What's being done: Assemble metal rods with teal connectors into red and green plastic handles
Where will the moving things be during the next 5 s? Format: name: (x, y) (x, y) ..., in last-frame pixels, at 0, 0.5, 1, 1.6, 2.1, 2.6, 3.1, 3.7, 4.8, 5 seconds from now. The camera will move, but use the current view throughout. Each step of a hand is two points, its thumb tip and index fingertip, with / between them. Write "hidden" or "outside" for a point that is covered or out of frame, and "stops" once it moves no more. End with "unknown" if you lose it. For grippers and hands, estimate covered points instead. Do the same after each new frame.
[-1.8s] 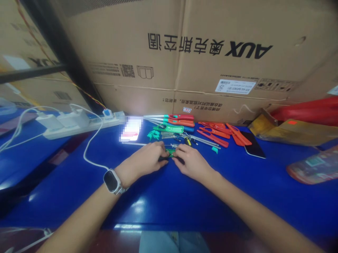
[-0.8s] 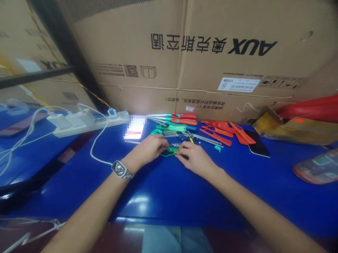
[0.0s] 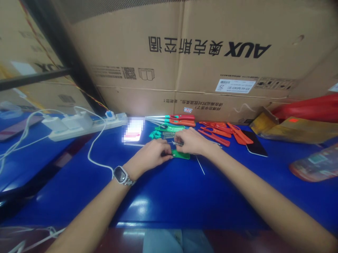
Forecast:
left hand: (172, 156)/(170, 156) (172, 145)/(171, 147) (172, 151)/(172, 150) (172, 150)/(172, 150) (171, 144)/(171, 146) (168, 152)/(172, 149) (173, 157)/(174, 152) (172, 159)/(172, 156) (173, 155)/(173, 156) (175, 154)/(176, 154)
right hand: (179, 146)/(177, 144) (178, 151)/(175, 148) (176, 151)/(172, 149) (177, 150)/(174, 151) (177, 151)/(174, 151) (177, 149)/(174, 150) (179, 150)/(179, 153) (179, 156)/(175, 154) (185, 157)/(181, 152) (187, 157)/(183, 150)

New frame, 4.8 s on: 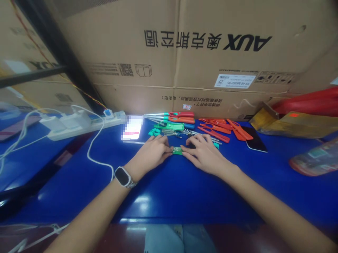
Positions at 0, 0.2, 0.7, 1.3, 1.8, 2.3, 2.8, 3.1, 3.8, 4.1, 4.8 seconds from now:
green handle shell with inner parts: (177, 151) (179, 149) (174, 147) (174, 149) (169, 150) stops
metal rod with wire: (134, 143) (136, 143) (129, 143) (130, 143) (130, 144) (126, 147) (121, 155) stops
left hand: (171, 152)/(172, 153) (174, 152)/(175, 151) (156, 145)/(162, 141) (162, 147)/(163, 145) (164, 146)/(162, 147) (159, 147)/(160, 150) (157, 148)/(159, 151) (164, 149)/(166, 147) (164, 147)/(165, 149) (164, 147)/(164, 149) (160, 147)/(162, 150)
right hand: (184, 154)/(180, 149) (185, 154)/(182, 147) (190, 148)/(183, 143) (188, 154)/(183, 144) (169, 147)/(168, 147) (170, 147)/(170, 149) (172, 147)/(171, 149) (172, 148)/(171, 150) (171, 149)/(168, 149) (171, 149)/(170, 150) (172, 149)/(172, 151)

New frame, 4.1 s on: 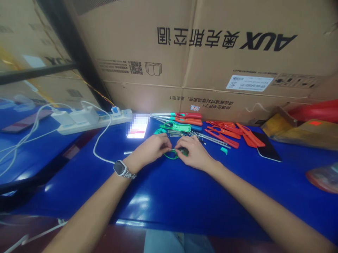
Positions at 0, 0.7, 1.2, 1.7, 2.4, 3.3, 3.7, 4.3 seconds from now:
left hand: (170, 148)/(170, 151) (166, 148)/(168, 151) (165, 151)/(168, 155) (167, 148)/(170, 151) (167, 148)/(170, 153) (166, 158)/(166, 157) (168, 155)/(166, 156) (171, 154)/(168, 152)
right hand: (177, 150)/(176, 151) (178, 151)/(178, 153) (177, 151)/(178, 153) (178, 150)/(178, 153) (173, 150)/(174, 152) (174, 151)/(174, 154) (175, 153)/(173, 155) (177, 142)/(173, 140)

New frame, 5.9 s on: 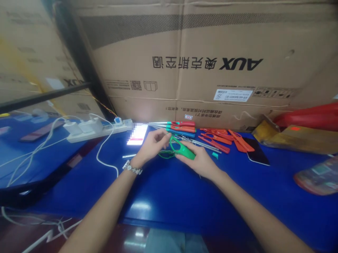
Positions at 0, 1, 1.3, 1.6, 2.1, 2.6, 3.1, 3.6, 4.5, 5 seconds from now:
green handle cover half: (182, 149) (173, 135) (170, 136) (179, 136) stops
small teal plastic connector: hidden hidden hidden hidden hidden hidden (159, 140) (156, 139) (173, 142) (174, 140)
left hand: (173, 134)/(169, 142) (156, 131)/(153, 137) (162, 149)/(164, 147) (156, 155)/(162, 152) (157, 148)/(164, 149) (161, 146)/(165, 147) (150, 142)/(154, 141) (152, 139)/(155, 138) (175, 138)/(175, 139) (175, 142)/(174, 140)
right hand: (178, 156)/(176, 143) (177, 138)/(175, 138) (175, 142)/(171, 138) (173, 152)/(172, 152) (173, 153)/(170, 153) (173, 152)/(171, 152) (167, 140)/(165, 141) (160, 140)/(162, 140) (173, 144)/(176, 139) (176, 139)/(178, 142)

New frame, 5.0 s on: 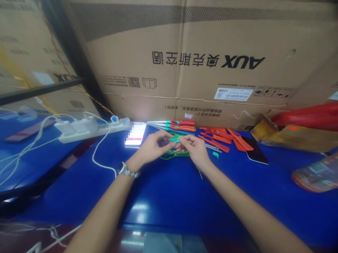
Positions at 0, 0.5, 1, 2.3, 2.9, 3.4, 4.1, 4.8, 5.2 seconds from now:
small teal plastic connector: (175, 140) (173, 142) (173, 145) (169, 150) (168, 150) (166, 151) (165, 154) stops
left hand: (176, 143)/(174, 140) (175, 140)/(173, 138) (175, 143)/(175, 148) (165, 153)/(166, 154) (166, 150)/(168, 148) (163, 151)/(165, 151) (160, 154)/(164, 154) stops
right hand: (177, 139)/(178, 143) (174, 144)/(176, 144) (173, 147)/(176, 147) (170, 150)/(168, 149) (169, 150)/(168, 152) (169, 156)/(169, 154) (176, 155)/(172, 153) (173, 158)/(172, 154) (173, 158)/(172, 154)

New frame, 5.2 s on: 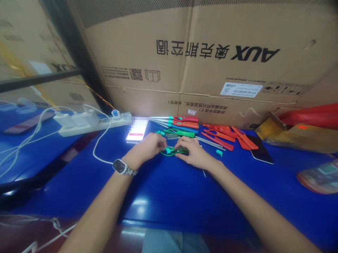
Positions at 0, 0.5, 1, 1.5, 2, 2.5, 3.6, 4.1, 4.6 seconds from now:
green handle shell with inner parts: (176, 152) (176, 152) (176, 152) (173, 150) (173, 150) (171, 151) stops
left hand: (162, 149)/(165, 150) (164, 150)/(167, 151) (166, 151)/(169, 149) (166, 157)/(165, 150) (165, 155)/(166, 156) (166, 155)/(166, 156) (167, 156)/(166, 157) (167, 155)/(168, 157) (168, 145)/(167, 146)
right hand: (176, 155)/(175, 151) (176, 155)/(175, 151) (177, 156)/(177, 152) (170, 151)/(169, 149) (171, 152)/(169, 151) (171, 151)/(170, 153) (171, 151)/(170, 150) (172, 151)/(172, 155) (176, 154)/(170, 144)

